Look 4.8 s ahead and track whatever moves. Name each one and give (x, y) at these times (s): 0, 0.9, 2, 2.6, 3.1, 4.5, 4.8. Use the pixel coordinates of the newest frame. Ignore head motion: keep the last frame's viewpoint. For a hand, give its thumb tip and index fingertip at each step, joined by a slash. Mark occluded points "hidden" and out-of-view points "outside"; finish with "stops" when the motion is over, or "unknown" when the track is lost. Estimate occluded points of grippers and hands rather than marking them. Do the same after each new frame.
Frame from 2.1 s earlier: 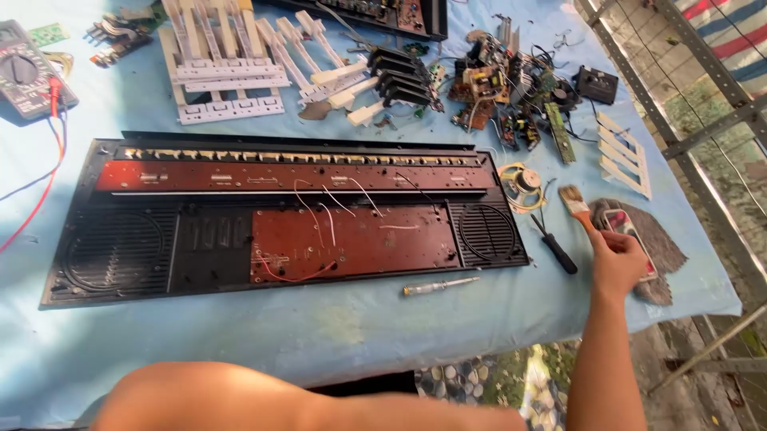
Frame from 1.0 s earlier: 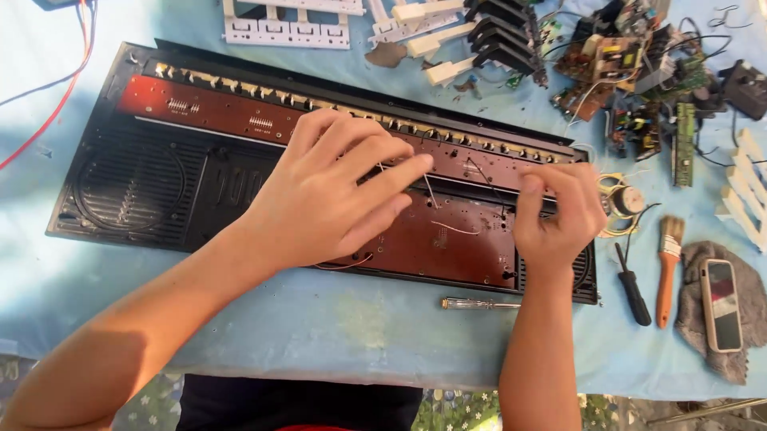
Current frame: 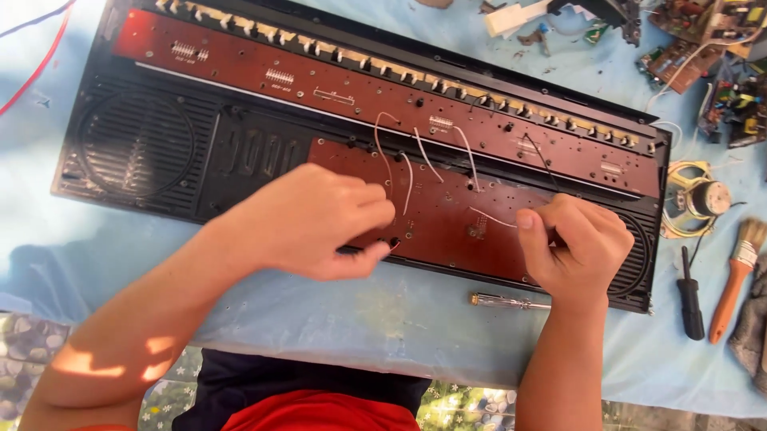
left hand: (382, 243)/(359, 229) (299, 210)/(307, 215) (335, 180)/(304, 186) (374, 203)/(360, 198) (368, 213)/(354, 201) (370, 220)/(356, 207) (370, 219)/(353, 208)
right hand: (529, 207)/(542, 239) (746, 289)/(691, 279) (654, 304)/(648, 309) (744, 207)/(740, 214) (691, 173)/(699, 197) outside outside

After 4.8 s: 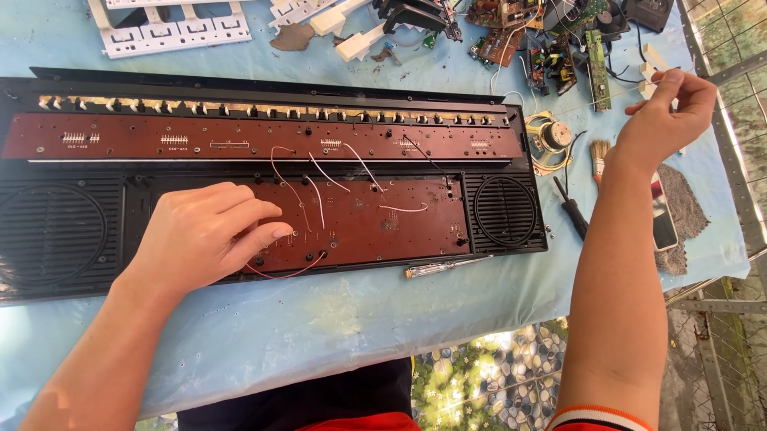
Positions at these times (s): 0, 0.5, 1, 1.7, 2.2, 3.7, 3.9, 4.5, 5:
thin wire with white connector: (623, 96) (618, 75) (618, 79) (618, 84) (627, 103) hidden hidden outside outside
black keyboard casing with circuit boards: (276, 186) (276, 186) (276, 186) (268, 190) (255, 185) (251, 187) (242, 192) stops
left hand: (287, 223)/(271, 220) (291, 224)/(278, 221) (244, 206)/(212, 100) (223, 182)/(244, 66) (208, 170)/(229, 73) (218, 178)/(219, 77) (285, 140)/outside (657, 349)/(564, 291) unknown
right hand: (679, 75)/(665, 82) (652, 50)/(642, 67) (631, 84)/(625, 89) (667, 60)/(660, 83) (690, 82)/(680, 94) unknown

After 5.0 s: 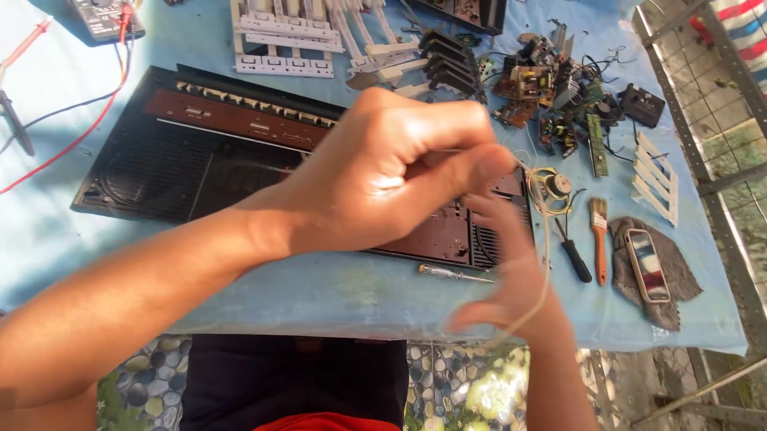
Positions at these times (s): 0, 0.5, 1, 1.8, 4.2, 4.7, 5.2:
thin wire with white connector: (545, 239) (513, 56) (631, 75) (575, 156) hidden hidden hidden
left hand: (506, 167)/(466, 188) (282, 23)/(310, 48) outside/(282, 16) (581, 175)/(566, 152) unknown
right hand: (472, 325)/(483, 194) (507, 198)/(510, 225) (651, 72)/(646, 87) (592, 154)/(583, 157) unknown

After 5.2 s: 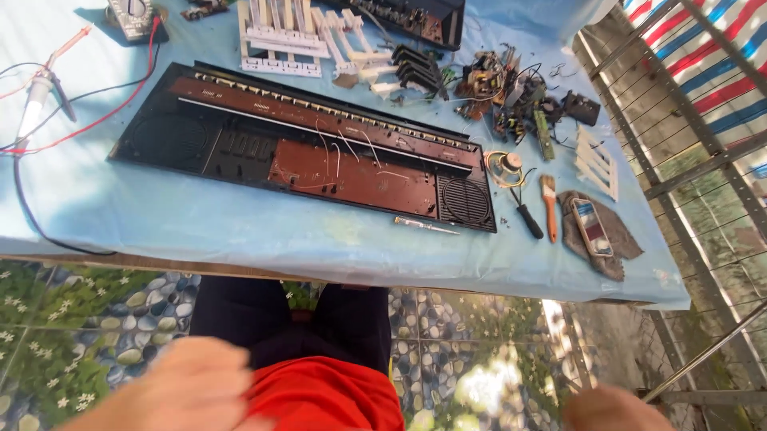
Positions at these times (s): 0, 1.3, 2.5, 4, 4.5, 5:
clear-handled tester screwdriver: (424, 225) (424, 225) (424, 225) (418, 239) (417, 242) (386, 253)
thin wire with white connector: hidden (326, 376) (365, 388) (405, 381) (415, 325) (383, 275)
left hand: (302, 413)/(243, 413) (327, 378)/(330, 377) (329, 382)/(328, 393) (402, 250)/(399, 234) (402, 248)/(400, 236) (364, 259)/(359, 257)
right hand: outside (334, 378)/(331, 378) (389, 383)/(388, 385) (427, 342)/(417, 339) (430, 283)/(423, 279) (387, 267)/(385, 264)

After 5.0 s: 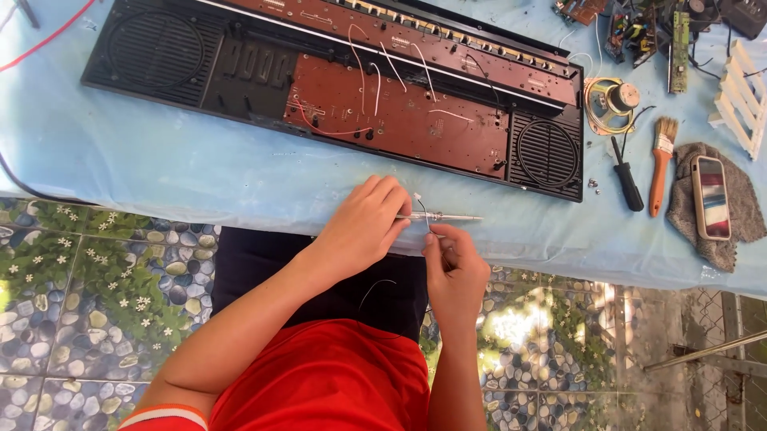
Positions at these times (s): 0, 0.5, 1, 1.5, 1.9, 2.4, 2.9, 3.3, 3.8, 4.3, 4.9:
clear-handled tester screwdriver: (436, 217) (429, 221) (426, 221) (426, 219) (441, 223) (434, 224) (435, 221) (432, 200) (432, 203) (433, 201) (438, 200)
thin wire with white connector: (429, 245) (425, 248) (433, 246) (367, 288) (429, 224) (424, 230) (423, 217) (435, 232) (456, 233) (434, 222) (422, 230)
left hand: (407, 223)/(401, 219) (403, 224)/(397, 220) (401, 223)/(401, 215) (403, 222)/(403, 217) (408, 224)/(403, 222) (411, 223)/(407, 217) (409, 222)/(404, 217) (407, 212)/(405, 205) (411, 209)/(409, 208) (403, 193)/(401, 210) (401, 194)/(407, 207)
right hand: (435, 236)/(434, 232) (423, 236)/(419, 233) (428, 226)/(421, 236) (428, 220)/(422, 242) (433, 216)/(433, 247) (431, 218)/(430, 244) (425, 222)/(421, 238) (433, 241)/(426, 240) (455, 240)/(469, 220) (427, 207)/(422, 207) (419, 219)/(414, 222)

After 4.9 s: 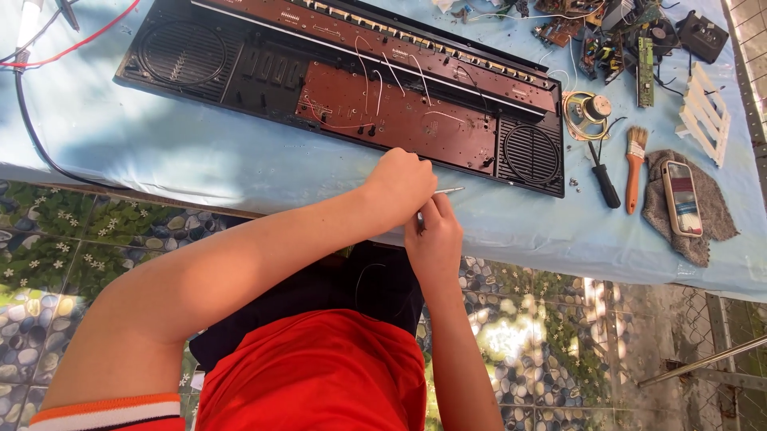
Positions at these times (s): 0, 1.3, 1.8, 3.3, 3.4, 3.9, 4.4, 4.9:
clear-handled tester screwdriver: (435, 193) (415, 194) (414, 189) (422, 210) (426, 214) (368, 256) (189, 99) (175, 84)
thin wire with white connector: (421, 221) (413, 216) (405, 215) (442, 280) (444, 285) (435, 290) (271, 223) (247, 237)
left hand: (402, 190)/(407, 200) (381, 211)/(374, 200) (388, 211)/(379, 206) (389, 250)/(430, 215) (400, 246)/(432, 228) (361, 267)/(357, 264) (190, 102)/(181, 144) (153, 76)/(162, 128)
right hand: (418, 210)/(413, 212) (406, 209)/(404, 206) (399, 211)/(394, 212) (450, 308)/(466, 342) (458, 313)/(474, 346) (492, 332)/(514, 365) (339, 345)/(362, 376) outside

